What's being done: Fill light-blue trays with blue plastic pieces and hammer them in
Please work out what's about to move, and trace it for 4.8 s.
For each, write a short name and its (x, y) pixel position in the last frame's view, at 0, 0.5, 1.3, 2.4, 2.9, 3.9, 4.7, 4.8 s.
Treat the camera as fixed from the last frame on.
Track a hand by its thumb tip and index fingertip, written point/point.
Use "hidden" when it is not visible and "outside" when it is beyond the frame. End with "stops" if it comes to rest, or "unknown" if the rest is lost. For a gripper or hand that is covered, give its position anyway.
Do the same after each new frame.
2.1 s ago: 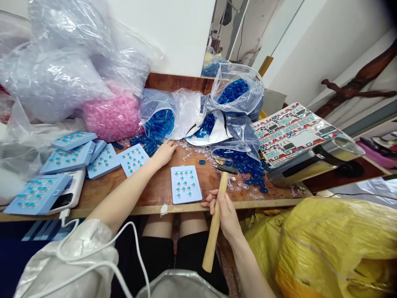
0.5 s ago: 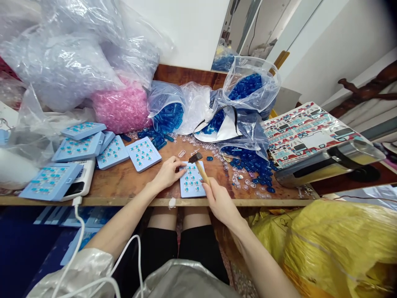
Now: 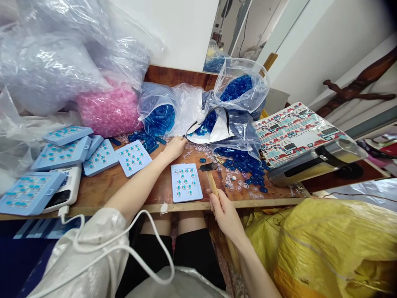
left hand: (184, 145)/(189, 145) (185, 173)/(186, 171) (185, 173)/(185, 168) (183, 174)/(187, 174) (181, 173)/(186, 172) (176, 156)/(179, 156) (190, 175)/(187, 171) (190, 175)/(188, 171)

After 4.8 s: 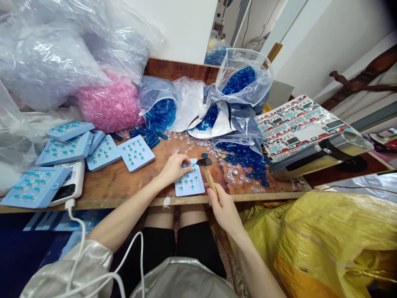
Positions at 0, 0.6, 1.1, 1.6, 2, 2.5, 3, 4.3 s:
wooden-handled hammer: (212, 183) (211, 177) (219, 182) (217, 184) (215, 182) (219, 182) (236, 189) (229, 189)
left hand: (192, 169)/(189, 166) (189, 167)/(189, 155) (190, 150)/(194, 148) (195, 169)/(193, 163) (196, 169)/(192, 163) (195, 159)/(194, 153) (214, 178)/(218, 183) (213, 173)/(216, 174)
right hand: (210, 190)/(205, 189) (210, 183)/(205, 183) (217, 187)/(211, 186) (215, 189)/(210, 188) (214, 186)/(208, 185) (217, 184)/(211, 183) (233, 188)/(226, 184) (225, 188)/(219, 184)

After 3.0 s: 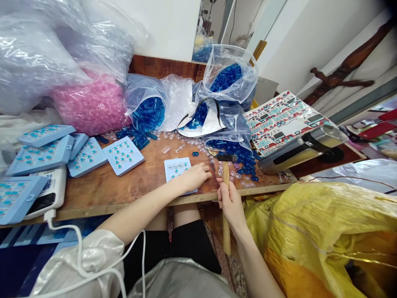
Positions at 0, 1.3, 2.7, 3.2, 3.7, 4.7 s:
wooden-handled hammer: (226, 185) (220, 186) (209, 181) (210, 182) (210, 183) (205, 180)
left hand: (206, 177)/(209, 180) (204, 171)/(207, 172) (170, 142)/(174, 141) (177, 154)/(180, 152) (184, 171)/(188, 169) (180, 170)/(185, 159)
right hand: (223, 185)/(217, 182) (215, 186)/(210, 182) (206, 185)/(201, 184) (207, 185)/(201, 183) (207, 185)/(201, 183) (200, 186)/(195, 187)

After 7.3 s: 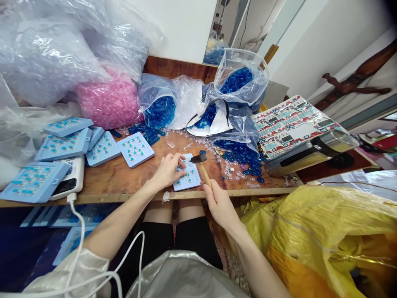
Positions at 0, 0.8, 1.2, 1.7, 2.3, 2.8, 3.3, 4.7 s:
wooden-handled hammer: (206, 178) (199, 181) (199, 181) (213, 180) (213, 180) (210, 183) (204, 184) (212, 186)
left hand: (186, 173)/(186, 161) (183, 172)/(186, 162) (183, 171)/(188, 160) (167, 138)/(169, 139) (179, 175)/(178, 173) (178, 179)/(179, 172) (178, 170)/(177, 163) (169, 150)/(170, 151)
right hand: (205, 187)/(201, 191) (201, 190)/(198, 193) (201, 189)/(199, 193) (211, 185)/(205, 184) (211, 184)/(205, 183) (208, 190)/(201, 188) (203, 193)/(197, 192) (209, 189)/(204, 189)

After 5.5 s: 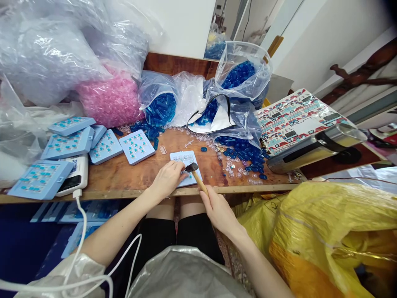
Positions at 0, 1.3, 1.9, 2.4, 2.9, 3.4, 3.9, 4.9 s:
wooden-handled hammer: (200, 183) (219, 184) (204, 183) (217, 183) (216, 181) (207, 186) (213, 181) (216, 181)
left hand: (186, 174)/(182, 173) (192, 173)/(193, 171) (191, 173)/(191, 170) (180, 138)/(186, 136) (180, 162)/(182, 158) (181, 178)/(184, 170) (172, 163)/(174, 152) (178, 161)/(183, 160)
right hand: (204, 193)/(199, 194) (215, 191)/(210, 188) (209, 193)/(204, 193) (216, 188)/(210, 189) (214, 188)/(209, 188) (205, 195)/(199, 190) (212, 189)/(206, 187) (214, 188)/(209, 188)

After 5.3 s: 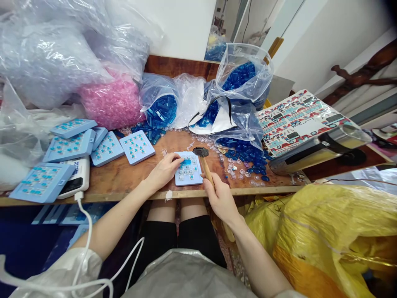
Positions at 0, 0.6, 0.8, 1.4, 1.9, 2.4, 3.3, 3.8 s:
wooden-handled hammer: (208, 174) (204, 173) (210, 174) (218, 181) (220, 183) (219, 185) (220, 187) (201, 177)
long blue plastic piece: hidden hidden hidden (167, 143) (193, 176) stops
left hand: (180, 165)/(185, 162) (180, 164)/(183, 164) (167, 150)/(170, 148) (167, 149)/(171, 143) (190, 180)/(193, 175) (190, 177)/(193, 170) (181, 167)/(181, 167) (180, 168)/(180, 168)
right hand: (206, 181)/(201, 177) (203, 179)/(200, 182) (209, 180)/(203, 181) (215, 187)/(210, 188) (218, 191)/(213, 190) (217, 194)/(211, 194) (217, 194)/(212, 194) (201, 185)/(198, 189)

